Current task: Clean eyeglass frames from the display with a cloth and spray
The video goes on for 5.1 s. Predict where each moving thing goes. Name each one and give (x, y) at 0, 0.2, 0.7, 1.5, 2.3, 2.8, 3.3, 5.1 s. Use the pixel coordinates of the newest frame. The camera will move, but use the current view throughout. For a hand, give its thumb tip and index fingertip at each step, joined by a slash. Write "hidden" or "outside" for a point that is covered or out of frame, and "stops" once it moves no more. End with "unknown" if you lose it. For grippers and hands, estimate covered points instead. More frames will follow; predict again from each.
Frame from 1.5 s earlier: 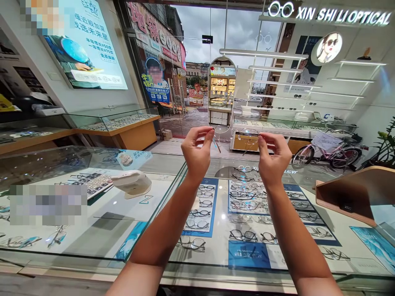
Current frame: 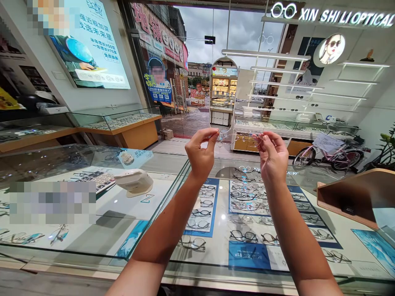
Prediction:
thin gold metal eyeglasses: (239, 137) (235, 138) (229, 154) (228, 153) (240, 142) (236, 143) (248, 157) hidden
left hand: (218, 134)/(218, 132) (215, 133)/(216, 132) (221, 144)/(229, 143) (231, 142)/(225, 140) (245, 148)/(240, 155) (241, 149)/(237, 151) (241, 161)/(238, 164) unknown
right hand: (264, 137)/(262, 133) (258, 140)/(255, 135) (234, 159)/(234, 161) (235, 160)/(235, 164) (242, 147)/(240, 149) (236, 152)/(233, 151) (263, 145)/(263, 142) (267, 154)/(265, 145)

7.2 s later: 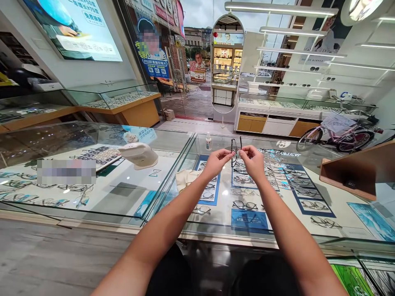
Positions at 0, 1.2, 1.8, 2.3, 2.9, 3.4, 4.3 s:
black round-rimmed eyeglasses: (236, 152) (222, 144) (227, 143) (237, 148) (232, 152) (235, 152) (248, 148)
left hand: (235, 155)/(234, 156) (223, 144)/(221, 145) (226, 149)/(225, 151) (228, 153)/(230, 155) (231, 154)/(230, 155) (232, 154)/(234, 155) (216, 143)/(213, 140)
right hand: (240, 151)/(241, 152) (245, 149)/(251, 145) (229, 161)/(227, 147) (240, 153)/(244, 137) (231, 157)/(229, 151) (231, 155)/(231, 156) (248, 146)/(243, 147)

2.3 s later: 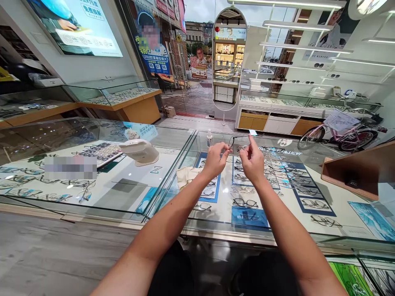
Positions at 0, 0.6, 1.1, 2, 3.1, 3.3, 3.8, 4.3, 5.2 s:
black round-rimmed eyeglasses: (238, 146) (233, 149) (236, 150) (249, 146) (234, 148) (235, 148) (245, 148) (244, 148) (245, 151)
small clear spray bottle: (209, 138) (209, 138) (209, 138) (212, 137) (220, 147) (219, 147) (225, 156) (205, 139) (205, 147)
left hand: (229, 150)/(231, 153) (232, 151)/(231, 153) (233, 152)/(235, 153) (217, 140)/(214, 138) (222, 138)/(222, 156) (220, 137)/(222, 155) (232, 149)/(225, 164) (210, 141)/(209, 142) (188, 159)/(184, 159)
right hand: (241, 151)/(246, 134) (232, 155)/(230, 149) (232, 152)/(232, 153) (250, 143)/(245, 145) (235, 151)/(233, 156) (235, 150)/(234, 155) (245, 144)/(243, 148) stops

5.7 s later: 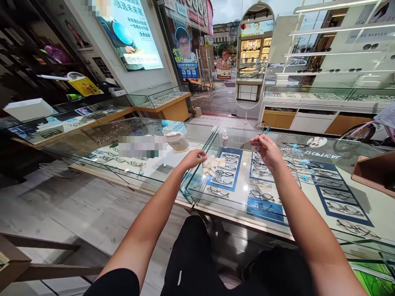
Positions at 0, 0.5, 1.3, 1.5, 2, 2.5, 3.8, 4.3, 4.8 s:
black round-rimmed eyeglasses: (257, 143) (253, 146) (252, 142) (250, 142) (251, 142) (247, 143) (246, 141) (249, 141) (247, 145)
beige cleaning cloth: (212, 165) (216, 158) (245, 136) (241, 138) (243, 136) (248, 130) (240, 133) (244, 129) (242, 134)
left hand: (210, 158)/(207, 159) (216, 147)/(214, 150) (247, 128)/(244, 130) (247, 131)/(242, 127) (249, 131)/(238, 142) (248, 131)/(248, 138) (252, 138)/(249, 137) (250, 136)/(250, 136) (245, 131)/(248, 138)
right hand: (258, 137)/(257, 140) (252, 141)/(251, 144) (251, 142)/(249, 147) (249, 143)/(248, 149) (248, 143)/(247, 149) (247, 143)/(247, 148) (248, 145)/(249, 150) (251, 143)/(250, 147) (247, 146)/(246, 150)

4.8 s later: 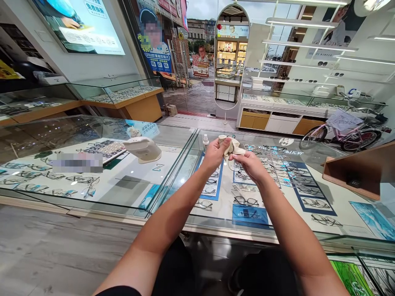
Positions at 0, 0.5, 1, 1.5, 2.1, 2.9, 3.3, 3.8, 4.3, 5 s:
black round-rimmed eyeglasses: (233, 154) (234, 153) (234, 153) (236, 148) (244, 154) (250, 151) (247, 147) (245, 145) stops
beige cleaning cloth: (232, 147) (232, 147) (232, 146) (231, 142) (237, 138) (240, 156) (241, 155) (240, 157) stops
left hand: (231, 138)/(233, 146) (233, 141)/(234, 146) (236, 145)/(234, 144) (225, 135)/(232, 140) (232, 150)/(239, 152) (238, 148)/(242, 158) (243, 153)/(248, 154) (247, 155)/(248, 150) (242, 147)/(243, 151) (245, 151)/(243, 150)
right hand: (233, 155)/(232, 159) (232, 155)/(230, 160) (232, 155)/(230, 158) (238, 149)/(235, 152) (243, 149)/(241, 153) (251, 142)/(246, 146) (248, 142)/(243, 145) (244, 144)/(239, 147) (243, 146)/(238, 148) (243, 145)/(244, 146)

